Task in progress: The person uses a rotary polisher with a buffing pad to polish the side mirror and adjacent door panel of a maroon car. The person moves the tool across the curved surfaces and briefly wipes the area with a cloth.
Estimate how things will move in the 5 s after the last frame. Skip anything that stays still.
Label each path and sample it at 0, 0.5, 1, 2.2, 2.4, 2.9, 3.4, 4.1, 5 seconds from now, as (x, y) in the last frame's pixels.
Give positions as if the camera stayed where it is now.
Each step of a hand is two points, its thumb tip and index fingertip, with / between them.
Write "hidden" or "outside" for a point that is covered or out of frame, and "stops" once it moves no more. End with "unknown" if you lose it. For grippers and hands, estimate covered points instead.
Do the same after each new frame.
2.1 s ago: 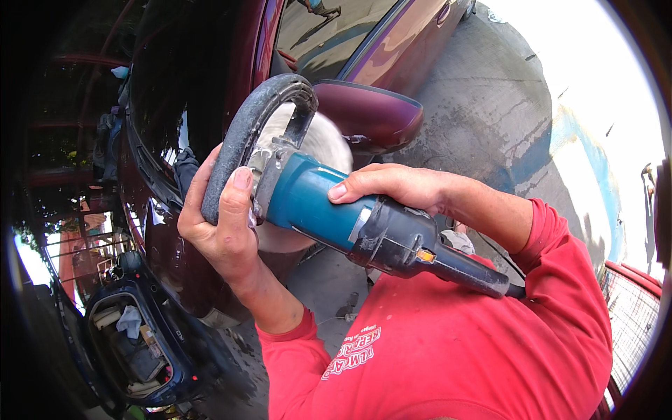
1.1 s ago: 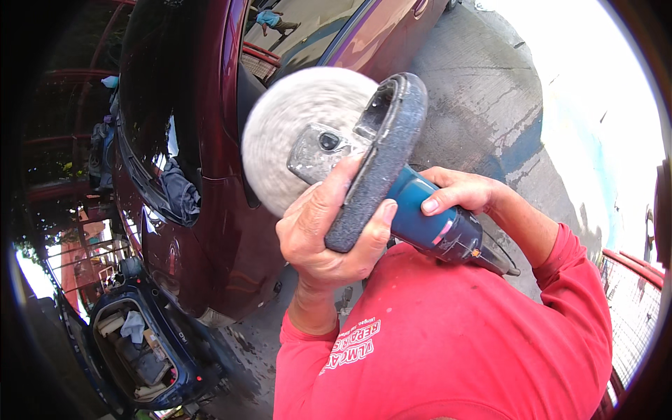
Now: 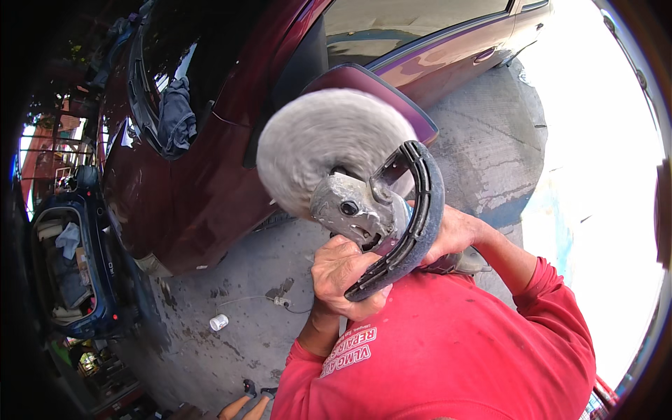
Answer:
teal rotary polisher with white buffing pad: (368, 208) (328, 205) (337, 204) (421, 218) (416, 230) (420, 234) (363, 217) (398, 197) (342, 175)
left hand: (383, 277)/(382, 257) (323, 260)/(311, 237) (304, 248)/(292, 216) (460, 269)/(465, 241) (465, 269)/(467, 245) (467, 267)/(468, 250) (364, 262)/(340, 229) (365, 223)/(352, 184) (282, 146)/(252, 117)
right hand: (413, 265)/(399, 227) (363, 247)/(354, 213) (380, 256)/(364, 211) (460, 273)/(456, 256) (453, 264)/(447, 251) (462, 257)/(456, 244) (441, 264)/(442, 241) (466, 275)/(453, 244) (420, 278)/(426, 244)

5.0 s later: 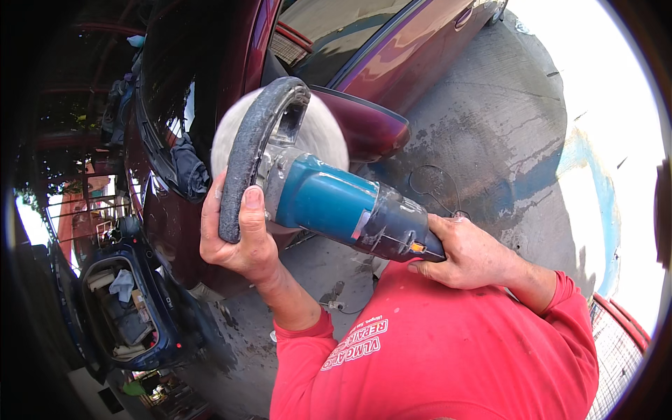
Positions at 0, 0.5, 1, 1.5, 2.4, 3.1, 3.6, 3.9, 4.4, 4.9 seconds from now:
teal rotary polisher with white buffing pad: (310, 194) (324, 198) (310, 191) (306, 191) (348, 205) (352, 219) (395, 213) (411, 214) (411, 203) (406, 210)
left hand: (249, 188)/(224, 171) (245, 164)/(227, 142) (214, 157)/(204, 140) (221, 163)/(210, 145) (283, 208)/(255, 178) (294, 229)/(265, 201) (421, 260)/(407, 220) (457, 254)/(467, 217) (466, 235)/(474, 198) (453, 243)/(458, 208)
right hand: (416, 271)/(423, 235) (442, 278)/(449, 249) (419, 277)/(433, 253) (416, 275)/(428, 250) (430, 277)/(427, 246) (442, 282)/(436, 250) (421, 278)/(414, 215) (440, 242)/(417, 201) (438, 225)/(412, 192) (434, 228)/(411, 192)

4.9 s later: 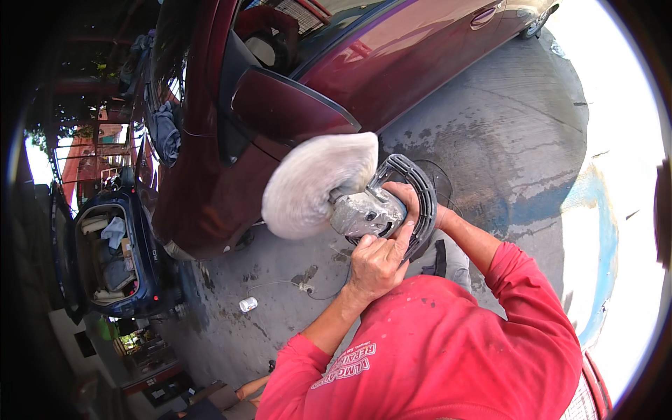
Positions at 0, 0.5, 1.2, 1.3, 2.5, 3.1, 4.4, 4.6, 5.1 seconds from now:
teal rotary polisher with white buffing pad: (359, 208) (294, 187) (304, 207) (298, 206) (239, 221) (225, 178) (220, 173) (240, 183) (219, 159)
left hand: (404, 256)/(411, 219) (327, 215)/(308, 220) (283, 246)/(278, 235) (274, 244)/(269, 235) (209, 276)/(197, 227) (203, 189)/(183, 176) (177, 146)/(168, 146) (203, 165)/(182, 150) (177, 132)/(169, 138)
right hand: (390, 234)/(374, 191) (333, 212)/(335, 177) (340, 256)/(362, 196) (331, 258)/(358, 198) (246, 256)/(280, 219) (245, 212)/(269, 196) (225, 176)/(242, 184) (253, 192)/(265, 194) (227, 159)/(242, 168)

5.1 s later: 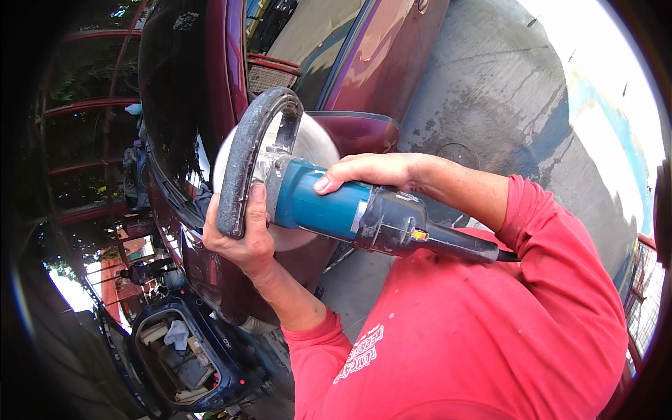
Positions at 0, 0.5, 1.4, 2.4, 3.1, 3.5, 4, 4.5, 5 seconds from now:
teal rotary polisher with white buffing pad: (304, 195) (376, 195) (298, 210) (404, 204) (407, 192) (332, 226) (373, 228) (354, 224) (364, 213)
left hand: (257, 183)/(247, 194) (367, 206)/(344, 211) (249, 192)/(241, 195) (417, 230)/(388, 220) (428, 221)/(412, 232) (303, 246)/(275, 239) (373, 266)/(342, 253) (362, 252)/(350, 258) (400, 243)/(386, 250)
right hand: (320, 187)/(319, 203) (415, 206)/(388, 207) (313, 193)/(323, 207) (451, 233)/(414, 221) (466, 221)/(420, 211) (357, 242)/(356, 231) (412, 255)/(394, 230) (385, 249)/(380, 215) (416, 239)/(397, 200)

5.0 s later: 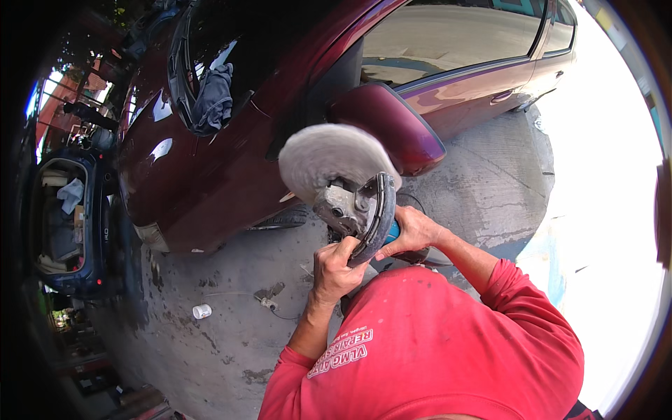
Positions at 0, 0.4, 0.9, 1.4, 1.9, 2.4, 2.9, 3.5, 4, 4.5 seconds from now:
teal rotary polisher with white buffing pad: (355, 205) (341, 200) (351, 209) (389, 198) (396, 163) (380, 166) (393, 182) (358, 160) (399, 204) (382, 180)
left hand: (374, 250)/(360, 248) (359, 228)/(344, 230) (363, 244)/(347, 247) (359, 213)/(324, 141) (357, 105)/(344, 73) (337, 112)/(328, 74) (362, 124)/(361, 84) (323, 82)/(327, 54) (372, 147)/(372, 105) (353, 122)/(352, 84)
right hand: (381, 256)/(380, 215) (367, 240)/(367, 206) (377, 252)/(374, 212) (411, 226)/(382, 202) (431, 217)/(396, 179) (405, 218)/(379, 194) (414, 240)/(385, 209) (379, 204)/(358, 187) (417, 251)/(389, 220) (400, 229)/(377, 203)

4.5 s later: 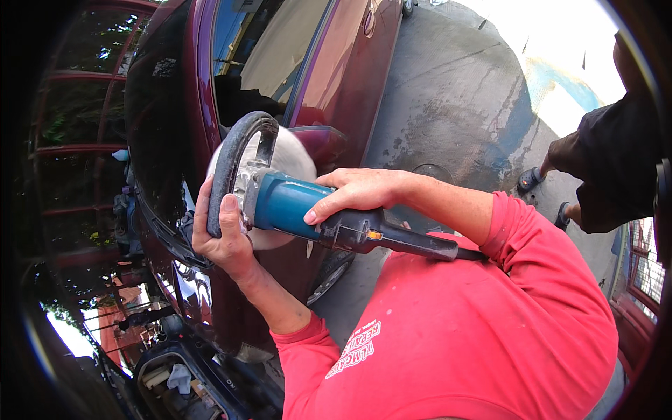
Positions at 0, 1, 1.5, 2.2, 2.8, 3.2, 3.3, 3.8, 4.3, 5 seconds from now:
teal rotary polisher with white buffing pad: (281, 203) (278, 205) (261, 205) (340, 208) (324, 221) (334, 220) (317, 226) (362, 212) (345, 221) (372, 204)
left hand: (227, 197)/(210, 179) (228, 201)/(213, 184) (213, 202)/(200, 186) (375, 239)/(355, 230) (353, 232)/(344, 243) (361, 231)/(351, 237) (340, 233)/(331, 238) (394, 225)/(384, 221) (406, 221)/(389, 215) (434, 215)/(422, 174)
right hand: (312, 222)/(314, 211) (304, 220)/(315, 206) (284, 222)/(298, 213) (398, 232)/(377, 191) (377, 229)/(354, 197) (387, 231)/(370, 200) (369, 237)/(357, 208) (412, 217)/(388, 187) (386, 228)/(371, 197) (397, 225)/(384, 211)

